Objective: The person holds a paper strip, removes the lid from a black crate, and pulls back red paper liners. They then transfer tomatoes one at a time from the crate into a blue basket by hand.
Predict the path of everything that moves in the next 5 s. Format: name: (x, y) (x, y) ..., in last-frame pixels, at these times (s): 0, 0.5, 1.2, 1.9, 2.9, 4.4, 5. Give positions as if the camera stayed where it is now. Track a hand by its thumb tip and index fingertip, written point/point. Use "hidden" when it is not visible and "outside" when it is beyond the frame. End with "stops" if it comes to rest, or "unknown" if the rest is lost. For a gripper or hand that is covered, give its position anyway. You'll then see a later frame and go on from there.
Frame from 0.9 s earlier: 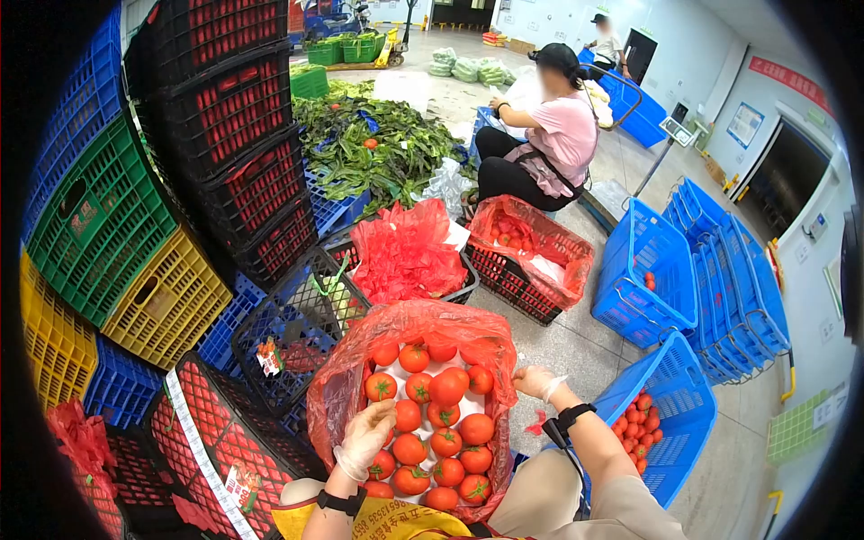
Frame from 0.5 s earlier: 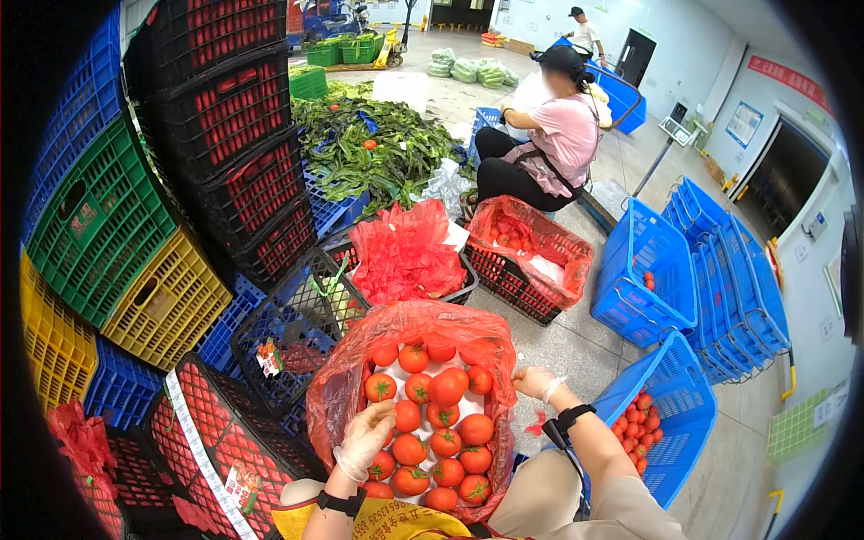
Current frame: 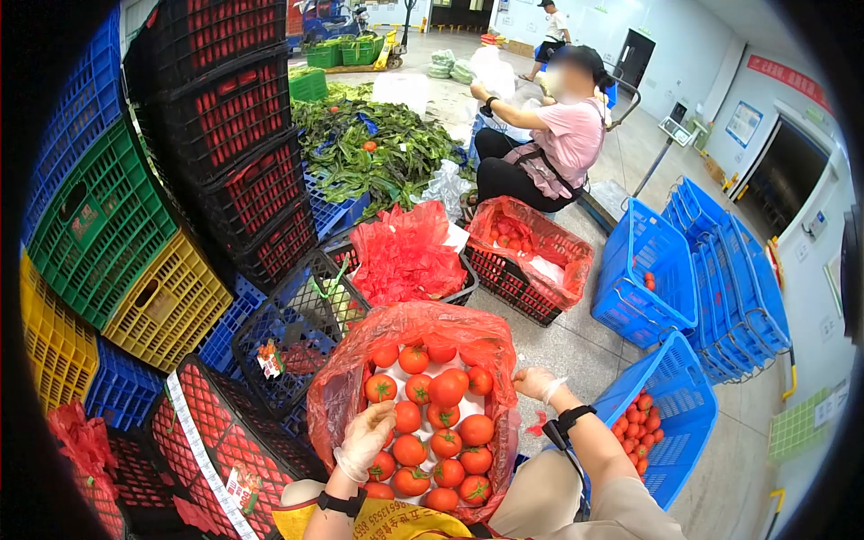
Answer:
left hand: (392, 419)/(392, 404) (392, 419)/(393, 404) (395, 422)/(396, 406) (396, 423)/(397, 407) (395, 423)/(396, 408) (384, 423)/(376, 394) (399, 454)/(388, 425)
right hand: (515, 386)/(513, 382) (523, 374)/(523, 375) (532, 371)/(531, 371) (543, 365)/(542, 363) (553, 361)/(552, 361) (524, 381)/(531, 371) (501, 412)/(510, 418)

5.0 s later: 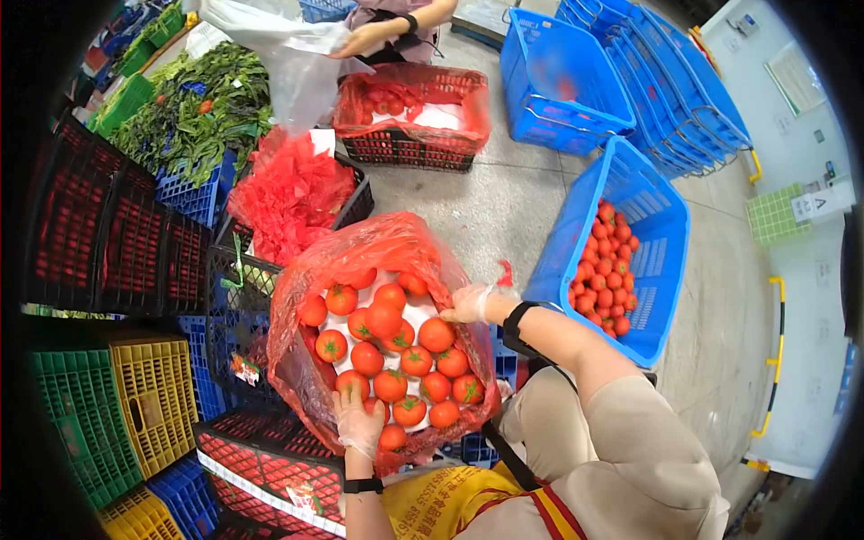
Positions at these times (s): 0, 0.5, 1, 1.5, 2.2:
left hand: (378, 405)/(354, 384) (350, 515)/(346, 514) outside outside outside
right hand: (446, 316)/(461, 311) (626, 400)/(630, 403) (657, 425)/(656, 413) (625, 383)/(635, 353) (635, 181)/(628, 186)

